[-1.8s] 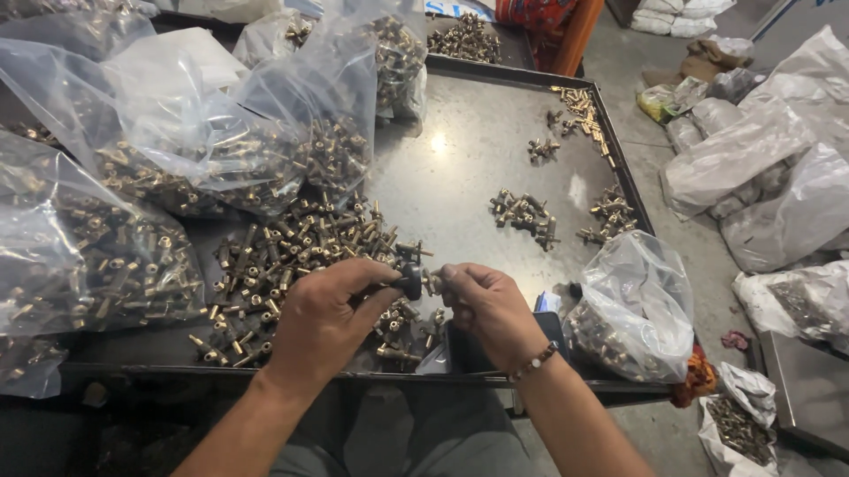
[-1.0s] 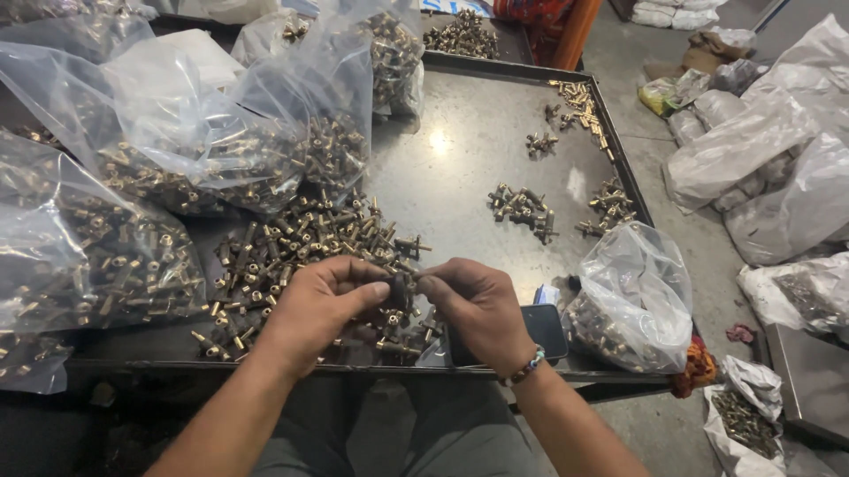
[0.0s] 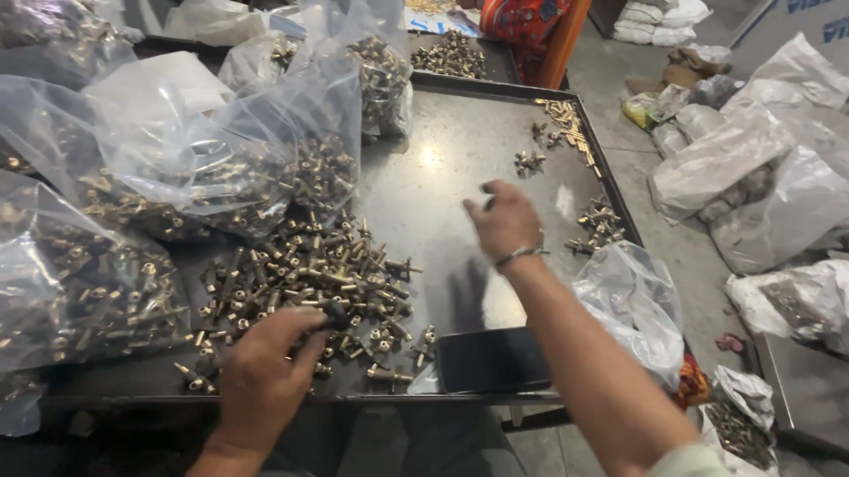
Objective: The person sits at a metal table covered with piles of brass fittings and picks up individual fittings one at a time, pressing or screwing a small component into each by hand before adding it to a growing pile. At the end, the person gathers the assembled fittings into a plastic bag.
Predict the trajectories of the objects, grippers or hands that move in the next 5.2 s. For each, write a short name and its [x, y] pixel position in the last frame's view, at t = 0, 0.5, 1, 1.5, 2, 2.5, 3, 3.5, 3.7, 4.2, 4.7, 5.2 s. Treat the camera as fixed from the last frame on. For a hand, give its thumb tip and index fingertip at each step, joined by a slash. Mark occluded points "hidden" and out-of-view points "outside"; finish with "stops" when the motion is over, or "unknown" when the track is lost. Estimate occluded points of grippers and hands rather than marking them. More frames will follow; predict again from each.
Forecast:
black ring gauge: [334, 315] [338, 321] [374, 312] [381, 330] [376, 343] [328, 310] [352, 296] [305, 299] [308, 314] [354, 317] [387, 310] [386, 327]
brass fitting: hidden [460, 225] [403, 306] [398, 325] [397, 337] [349, 301] [373, 292] [390, 239] hidden hidden hidden hidden
brass fitting: hidden hidden hidden hidden hidden hidden hidden hidden hidden [461, 257] [411, 312] [404, 326]
left hand: [323, 331]/[317, 315] [328, 339]/[323, 322] [357, 327]/[355, 301] [366, 346]/[367, 327] [354, 353]/[352, 334] [312, 326]/[308, 306] [338, 311]/[329, 294] [290, 310]/[284, 304] [292, 323]/[288, 315] [339, 332]/[335, 316] [370, 322]/[370, 304] [367, 332]/[373, 315]
right hand: [462, 207]/[481, 193] [458, 230]/[466, 224] [423, 309]/[413, 299] [411, 343]/[405, 327] [405, 325]/[397, 325] [362, 293]/[352, 288] [382, 282]/[377, 281] [417, 251]/[418, 233] [464, 239]/[478, 220] [470, 261]/[474, 255] [430, 308]/[418, 316] [416, 332]/[408, 320]

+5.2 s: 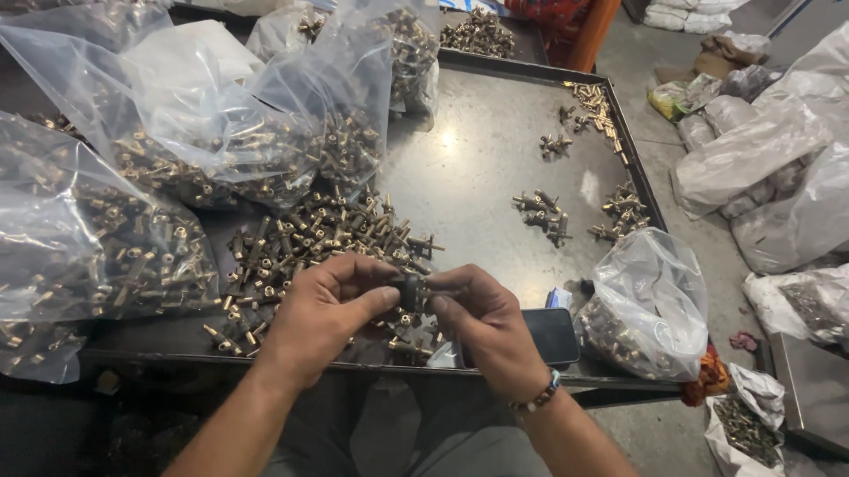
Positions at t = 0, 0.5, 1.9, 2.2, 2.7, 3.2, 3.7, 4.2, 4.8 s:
black ring gauge: [410, 293] [400, 292] [424, 279] [428, 285] [412, 308] [369, 275] [350, 274] [381, 286] [415, 292]
brass fitting: hidden hidden [461, 267] [447, 283] [429, 305] hidden hidden hidden hidden
brass fitting: hidden hidden hidden hidden hidden hidden hidden [510, 222] [436, 290]
left hand: [392, 297]/[397, 281] [377, 307]/[377, 286] [408, 294]/[407, 271] [411, 300]/[411, 279] [392, 309]/[397, 300] [356, 288]/[354, 266] [337, 288]/[333, 267] [366, 300]/[366, 279] [397, 307]/[397, 284]
right hand: [440, 299]/[431, 288] [450, 278]/[441, 297] [482, 258]/[470, 259] [466, 275]/[454, 285] [435, 305]/[426, 298] [437, 256]/[428, 279] [550, 194]/[552, 174] [506, 221]/[511, 216] [447, 276]/[442, 287]

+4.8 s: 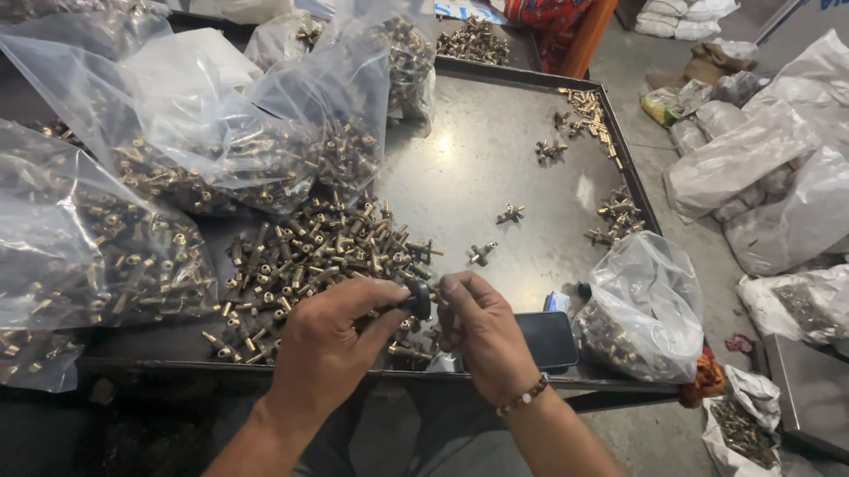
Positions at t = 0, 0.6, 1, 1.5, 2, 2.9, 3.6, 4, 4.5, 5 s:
black ring gauge: [418, 299] [409, 318] [355, 280] [363, 296] [414, 296] [406, 314] [362, 293] [403, 295] [411, 306] [404, 315]
brass fitting: [438, 297] [425, 313] [413, 276] hidden hidden hidden hidden hidden hidden hidden
brass fitting: [482, 253] [482, 253] [482, 253] [488, 244] [438, 295] [425, 310] hidden hidden hidden hidden
brass fitting: [511, 213] [511, 213] [511, 213] [511, 213] [511, 213] [511, 213] [507, 214] [467, 259] [428, 305] [422, 313]
left hand: [401, 315]/[400, 291] [391, 321]/[393, 308] [343, 300]/[335, 281] [348, 310]/[343, 290] [398, 310]/[396, 288] [386, 328]/[387, 307] [347, 309]/[344, 288] [387, 311]/[386, 291] [393, 322]/[392, 299] [381, 328]/[383, 307]
right hand: [449, 283]/[444, 294] [431, 306]/[428, 321] [433, 273]/[418, 277] [489, 256]/[493, 248] [461, 299]/[450, 292] [436, 302]/[432, 324] [514, 222]/[505, 201] [477, 256]/[475, 253] [437, 312]/[432, 298] [428, 312]/[421, 307]

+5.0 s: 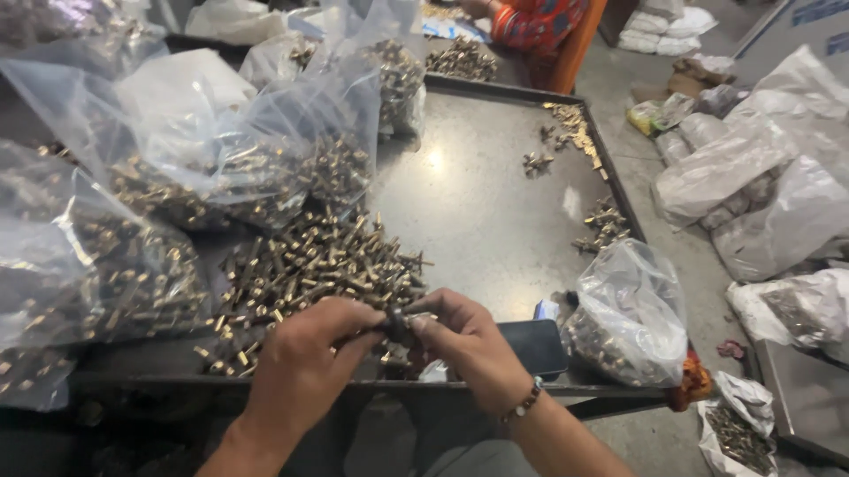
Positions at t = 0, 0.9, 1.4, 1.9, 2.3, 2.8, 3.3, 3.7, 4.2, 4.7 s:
black ring gauge: [397, 325] [354, 303] [353, 306] [311, 269] [396, 278] [445, 292] [469, 292] [526, 259] stops
black smartphone: [512, 350] [512, 350] [512, 350] [512, 350] [521, 336] [573, 263] [613, 276] [661, 294] stops
clear plastic bag of fittings: [321, 150] [321, 150] [321, 150] [321, 150] [321, 150] [321, 150] [321, 150] [321, 150] [346, 159] [493, 159]
left hand: [374, 337]/[376, 317] [340, 323]/[334, 303] [342, 322]/[334, 303] [300, 285]/[293, 266] [383, 287]/[379, 267] [431, 301]/[429, 281] [455, 298]/[454, 282] [513, 254]/[511, 234] [394, 114]/[369, 110] [518, 72]/[455, 89]
right hand: [420, 322]/[414, 317] [496, 274]/[500, 251] [442, 351]/[445, 297] [457, 341]/[459, 299] [499, 368]/[493, 300] [536, 298]/[559, 234] [588, 301]/[605, 258] [521, 322]/[533, 284] [490, 346]/[498, 319] [561, 269]/[512, 267]

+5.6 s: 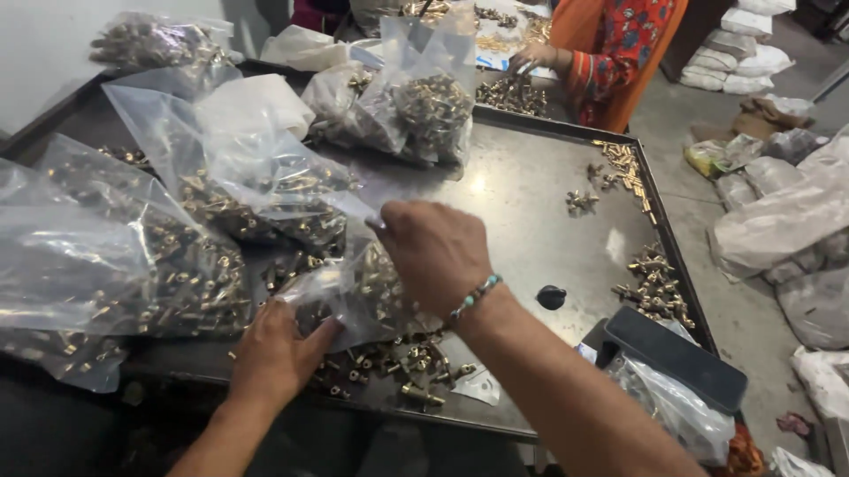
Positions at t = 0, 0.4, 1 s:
clear plastic bag of fittings: [361, 285] [339, 224] [507, 286]
left hand: [337, 323]/[307, 298] [337, 318]/[287, 275] [436, 302]/[425, 249]
right hand: [372, 230]/[393, 236] [357, 76]/[392, 105] [602, 213]/[581, 232]

